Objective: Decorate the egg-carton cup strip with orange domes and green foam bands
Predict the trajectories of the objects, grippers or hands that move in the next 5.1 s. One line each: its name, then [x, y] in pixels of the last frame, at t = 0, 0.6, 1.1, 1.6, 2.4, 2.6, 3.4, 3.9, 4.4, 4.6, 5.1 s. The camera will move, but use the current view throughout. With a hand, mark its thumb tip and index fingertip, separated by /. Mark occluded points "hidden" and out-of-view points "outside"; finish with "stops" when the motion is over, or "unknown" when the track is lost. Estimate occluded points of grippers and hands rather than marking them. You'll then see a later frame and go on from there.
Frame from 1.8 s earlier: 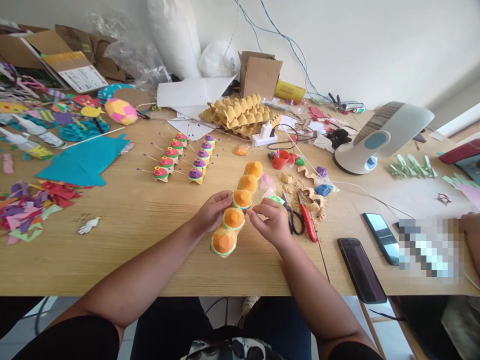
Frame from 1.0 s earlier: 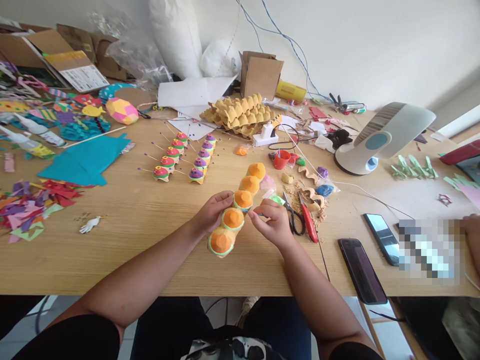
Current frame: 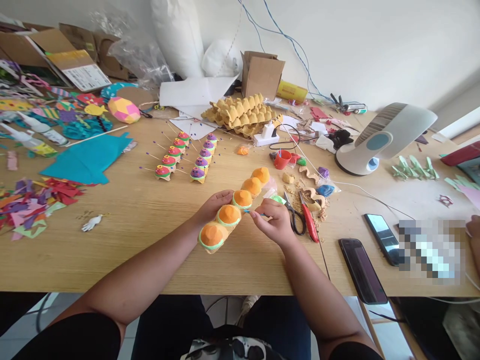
thin blue sculpting tool: [250, 210] [250, 210] [251, 210] [250, 206] [270, 190] [267, 189] [262, 200] [260, 202] [262, 199] [262, 199] [261, 195]
right hand: [251, 212]/[255, 221] [251, 211]/[253, 219] [251, 211]/[253, 218] [255, 209]/[252, 209] [267, 196]/[266, 197] [264, 191]/[264, 198] [258, 197]/[263, 206] [256, 198]/[262, 208] [258, 197]/[264, 208] [259, 196]/[265, 207] [254, 201]/[253, 203]

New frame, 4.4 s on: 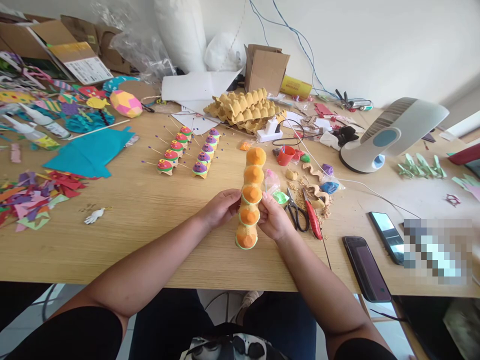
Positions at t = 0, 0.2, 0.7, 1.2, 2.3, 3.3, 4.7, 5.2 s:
thin blue sculpting tool: [265, 195] [266, 194] [265, 191] [265, 196] [253, 199] stops
right hand: [261, 192]/[267, 204] [263, 192]/[268, 203] [258, 196]/[256, 199] [255, 199]/[256, 204] stops

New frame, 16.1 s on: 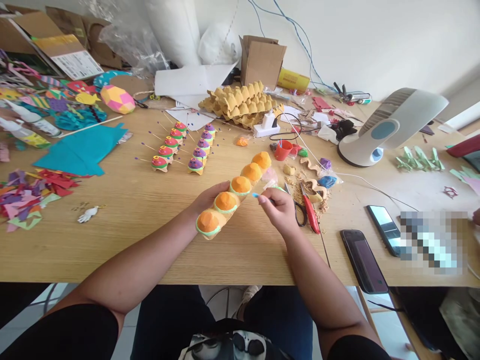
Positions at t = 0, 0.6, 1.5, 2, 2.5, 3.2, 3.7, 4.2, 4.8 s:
egg-carton strip with orange domes and green bands: [239, 188] [245, 188] stops
thin blue sculpting tool: [257, 195] [269, 191] [269, 193] [266, 195] [269, 194] [269, 195] [266, 193] hidden hidden
left hand: [234, 182]/[233, 193] [238, 189]/[241, 194] [240, 191]/[245, 198] [239, 190]/[247, 196] [239, 190]/[246, 198] [238, 189]/[244, 197] [243, 195]/[244, 196] [239, 193]/[241, 197] [239, 187]/[243, 195]
right hand: [257, 196]/[263, 206] [255, 192]/[253, 196] [258, 192]/[256, 196] [256, 194]/[254, 194] [259, 192]/[256, 197] [254, 194]/[253, 196] [255, 193]/[255, 197] [260, 192]/[257, 198] [258, 191]/[264, 201]

